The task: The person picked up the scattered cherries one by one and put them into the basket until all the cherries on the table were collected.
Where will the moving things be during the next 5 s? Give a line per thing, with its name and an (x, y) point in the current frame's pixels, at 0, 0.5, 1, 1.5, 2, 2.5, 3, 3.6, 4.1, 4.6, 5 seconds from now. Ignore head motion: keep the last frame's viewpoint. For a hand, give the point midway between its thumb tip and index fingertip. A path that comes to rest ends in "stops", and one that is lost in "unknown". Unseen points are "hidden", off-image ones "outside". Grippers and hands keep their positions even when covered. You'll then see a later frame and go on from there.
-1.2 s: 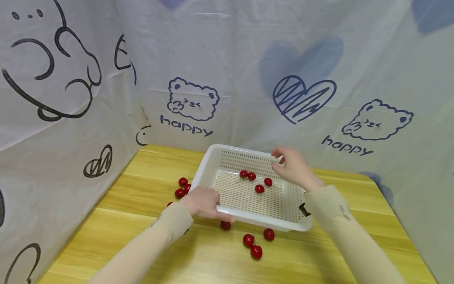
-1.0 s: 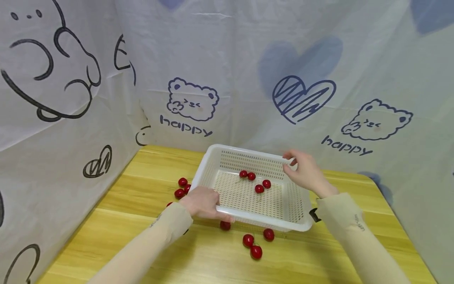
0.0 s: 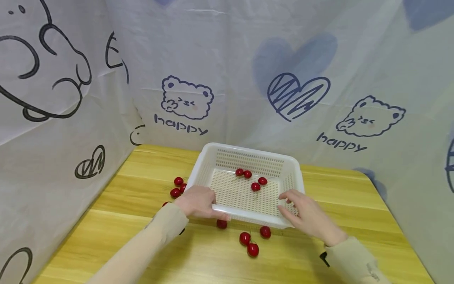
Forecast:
left hand: (220, 212) (216, 207) (229, 215) (252, 254) (254, 261) (252, 255) (250, 252) (244, 246) (238, 244) (235, 244) (225, 243)
right hand: (274, 199) (257, 216) (256, 215) (259, 216) stops

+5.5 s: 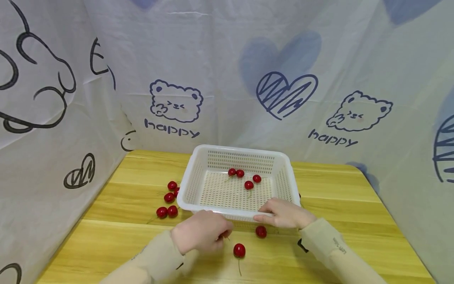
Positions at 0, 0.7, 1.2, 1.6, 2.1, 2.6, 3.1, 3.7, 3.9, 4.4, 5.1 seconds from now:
red cherry: (221, 236) (227, 183) (225, 172) (228, 168) (229, 171) (229, 177) (234, 181) (240, 184) (239, 187) (237, 197) (237, 197)
left hand: (217, 233) (224, 187) (223, 175) (228, 171) (229, 174) (229, 180) (234, 184) (241, 187) (246, 184) (240, 177) (188, 166)
right hand: (255, 218) (259, 218) (259, 221) (259, 226) stops

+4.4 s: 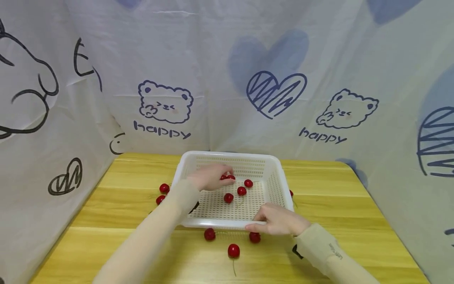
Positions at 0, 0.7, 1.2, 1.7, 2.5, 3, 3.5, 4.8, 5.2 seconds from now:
red cherry: (154, 215) (154, 215) (154, 215) (154, 215) (151, 216) (150, 218) (151, 220) (146, 218) (144, 214)
left hand: (232, 177) (180, 167) (158, 199) (157, 215) (159, 219) (155, 220) (153, 223) (145, 221) (145, 216)

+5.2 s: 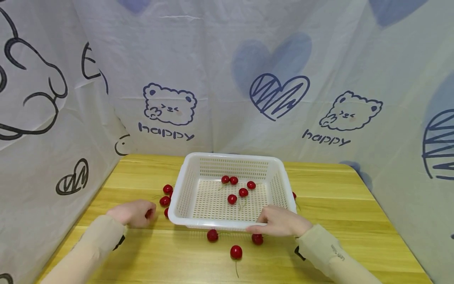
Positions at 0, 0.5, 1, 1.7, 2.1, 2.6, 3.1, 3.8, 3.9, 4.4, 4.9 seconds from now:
red cherry: (148, 214) (149, 200) (158, 184) (184, 171) (203, 171) (221, 170) (226, 176) (231, 181) (231, 182) (232, 184) (227, 192)
left hand: (149, 216) (151, 203) (161, 187) (185, 175) (204, 175) (220, 174) (225, 180) (229, 184) stops

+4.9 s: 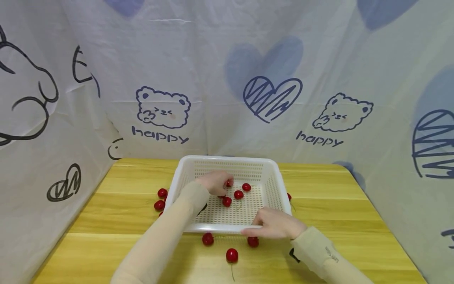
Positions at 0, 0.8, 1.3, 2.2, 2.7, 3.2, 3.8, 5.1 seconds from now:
left hand: (226, 187) (221, 179) (208, 173) (172, 170) (160, 189) (161, 199) (163, 203) (159, 207)

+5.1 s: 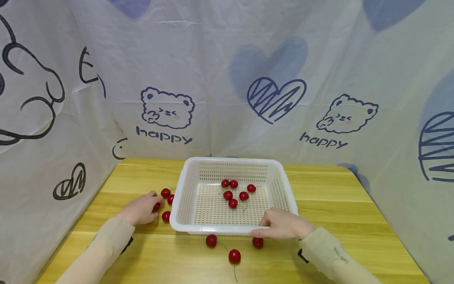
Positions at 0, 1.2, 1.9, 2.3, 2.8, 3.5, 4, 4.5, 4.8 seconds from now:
red cherry: (157, 207) (158, 206) (153, 206) (153, 204) (154, 198) (158, 188) (168, 175) (184, 170) (193, 171)
left hand: (162, 207) (160, 208) (156, 208) (155, 206) (155, 201) (160, 191) (169, 179) (189, 173) (198, 173)

